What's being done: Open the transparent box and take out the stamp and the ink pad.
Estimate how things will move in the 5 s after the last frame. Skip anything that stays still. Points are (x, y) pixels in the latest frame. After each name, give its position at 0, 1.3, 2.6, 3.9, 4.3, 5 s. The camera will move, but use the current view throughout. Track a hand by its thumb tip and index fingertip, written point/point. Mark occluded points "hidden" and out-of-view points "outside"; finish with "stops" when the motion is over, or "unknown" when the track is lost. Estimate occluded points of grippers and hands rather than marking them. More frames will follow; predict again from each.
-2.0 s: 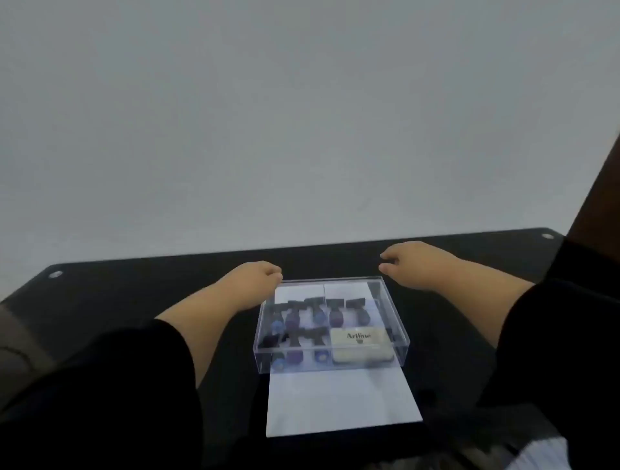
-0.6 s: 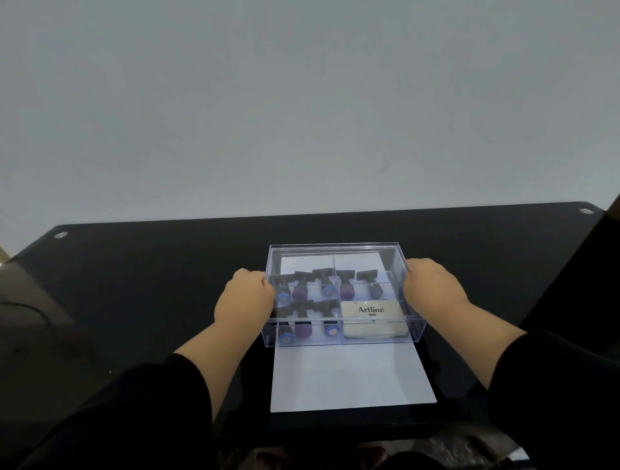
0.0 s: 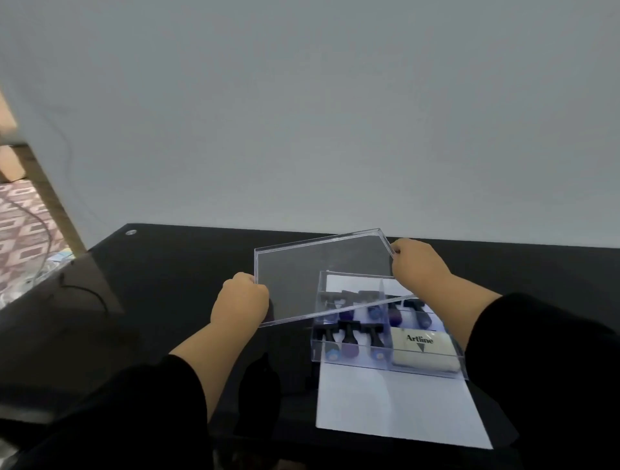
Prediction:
clear plastic lid: (327, 277) (223, 323) (218, 326) stops
Artline ink pad: (424, 349) (424, 349) (424, 349) (419, 349) (421, 344) (413, 333)
left hand: (253, 286)/(259, 288) (147, 349)/(141, 347) (273, 324)/(262, 296) (376, 321)/(374, 295) stops
right hand: (404, 258)/(394, 258) (289, 295)/(283, 302) (315, 295)/(322, 295) (415, 340)/(423, 325) (423, 323)/(433, 323) (430, 317)/(429, 315)

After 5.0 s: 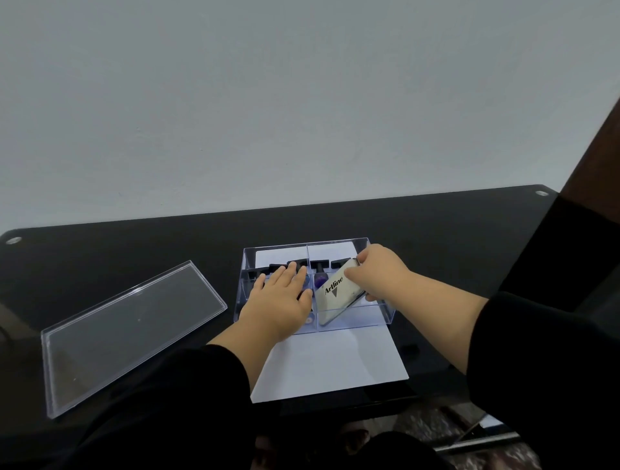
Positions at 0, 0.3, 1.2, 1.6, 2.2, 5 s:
transparent compartment box: (314, 288) (314, 288) (314, 288) (314, 288) (314, 288) (303, 225)
Artline ink pad: (341, 292) (358, 265) (435, 298) (430, 302) (430, 305) (429, 307)
left hand: (306, 286)/(304, 261) (305, 285)/(303, 262) (365, 280)/(362, 257) stops
right hand: (354, 273)/(354, 272) (378, 241)/(373, 239) (467, 289)/(457, 290) (435, 303)/(445, 278) (442, 328)/(449, 295) (355, 219)/(355, 224)

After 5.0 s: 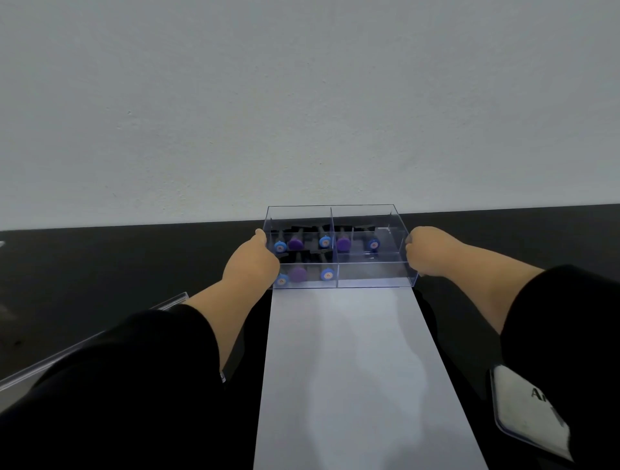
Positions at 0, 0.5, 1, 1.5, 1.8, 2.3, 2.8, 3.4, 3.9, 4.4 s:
Artline ink pad: (533, 411) (533, 411) (533, 411) (533, 411) (540, 406) (499, 371) (493, 362) (495, 363) (503, 364) (500, 348)
right hand: (413, 247)/(411, 252) (411, 241)/(412, 250) (438, 279)/(421, 239) (550, 448)/(505, 362) (591, 461)/(518, 374) (536, 406)/(497, 336) (526, 398)/(500, 325) (528, 394)/(504, 327) (545, 341)/(532, 331) (540, 310)/(528, 320)

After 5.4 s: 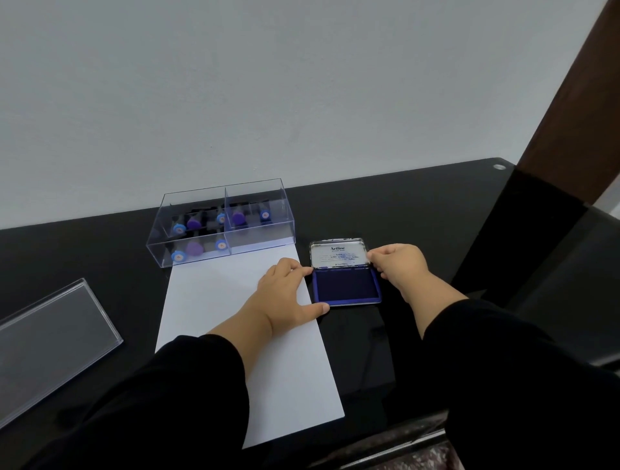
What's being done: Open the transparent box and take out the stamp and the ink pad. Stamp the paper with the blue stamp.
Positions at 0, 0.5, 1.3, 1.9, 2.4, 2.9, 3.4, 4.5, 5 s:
Artline ink pad: (344, 275) (344, 273) (310, 271) stops
blue-topped rubber stamp: (264, 211) (264, 211) (264, 211) hidden hidden (263, 193) (300, 196) (340, 264) (338, 264)
left hand: (330, 299)/(314, 260) (328, 292)/(311, 259) (221, 208)/(211, 190) (216, 218)/(210, 199) (215, 218)/(210, 199) (217, 215)/(211, 200) (255, 279)/(263, 264) (257, 294)/(251, 262) (247, 286)/(233, 257)
right hand: (369, 253)/(366, 257) (373, 247)/(367, 241) (258, 191)/(256, 180) (232, 195)/(250, 206) (238, 193)/(252, 202) (254, 191)/(251, 189) (286, 195)/(290, 176) (336, 261)/(336, 253) (331, 262)/(334, 251)

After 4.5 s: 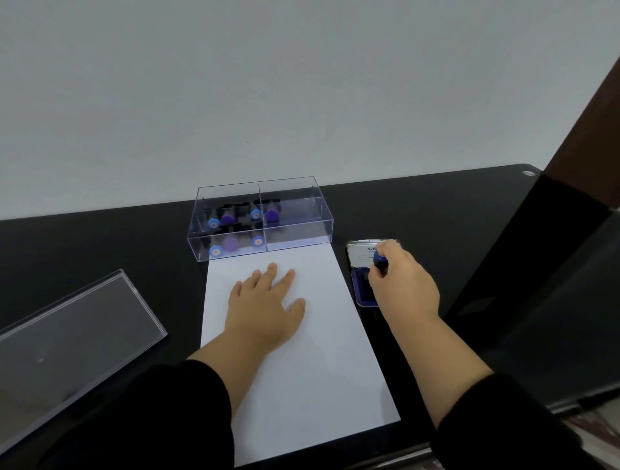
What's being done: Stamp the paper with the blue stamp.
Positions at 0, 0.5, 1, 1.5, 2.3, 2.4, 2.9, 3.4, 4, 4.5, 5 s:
blue-topped rubber stamp: (381, 265) (379, 265) (354, 222) (321, 235) (318, 240) (318, 240) (330, 225) (358, 217) (356, 220) stops
left hand: (298, 292)/(290, 259) (286, 284)/(270, 254) stops
right hand: (381, 262)/(380, 254) (376, 262)/(378, 252) (347, 220)/(354, 206) (316, 231)/(321, 221) (314, 233)/(316, 225) (315, 234)/(316, 226) (325, 222)/(332, 213) (359, 209)/(373, 200) (354, 213)/(369, 204) stops

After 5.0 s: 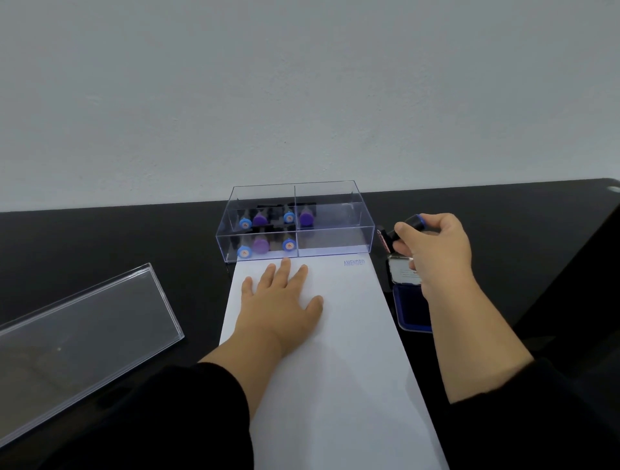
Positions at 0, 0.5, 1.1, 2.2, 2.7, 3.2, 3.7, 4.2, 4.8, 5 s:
blue-topped rubber stamp: (402, 231) (409, 233) (450, 256) (436, 284) (427, 258) (429, 261) (415, 240) (362, 253) (359, 259) (359, 259)
right hand: (400, 222)/(417, 213) (406, 226)/(424, 212) (445, 253)/(457, 237) (437, 280)/(440, 274) (427, 254)/(433, 246) (429, 256)/(437, 252) (414, 235)/(420, 225) (358, 246)/(363, 237) (356, 252)/(359, 245) (358, 251)/(359, 245)

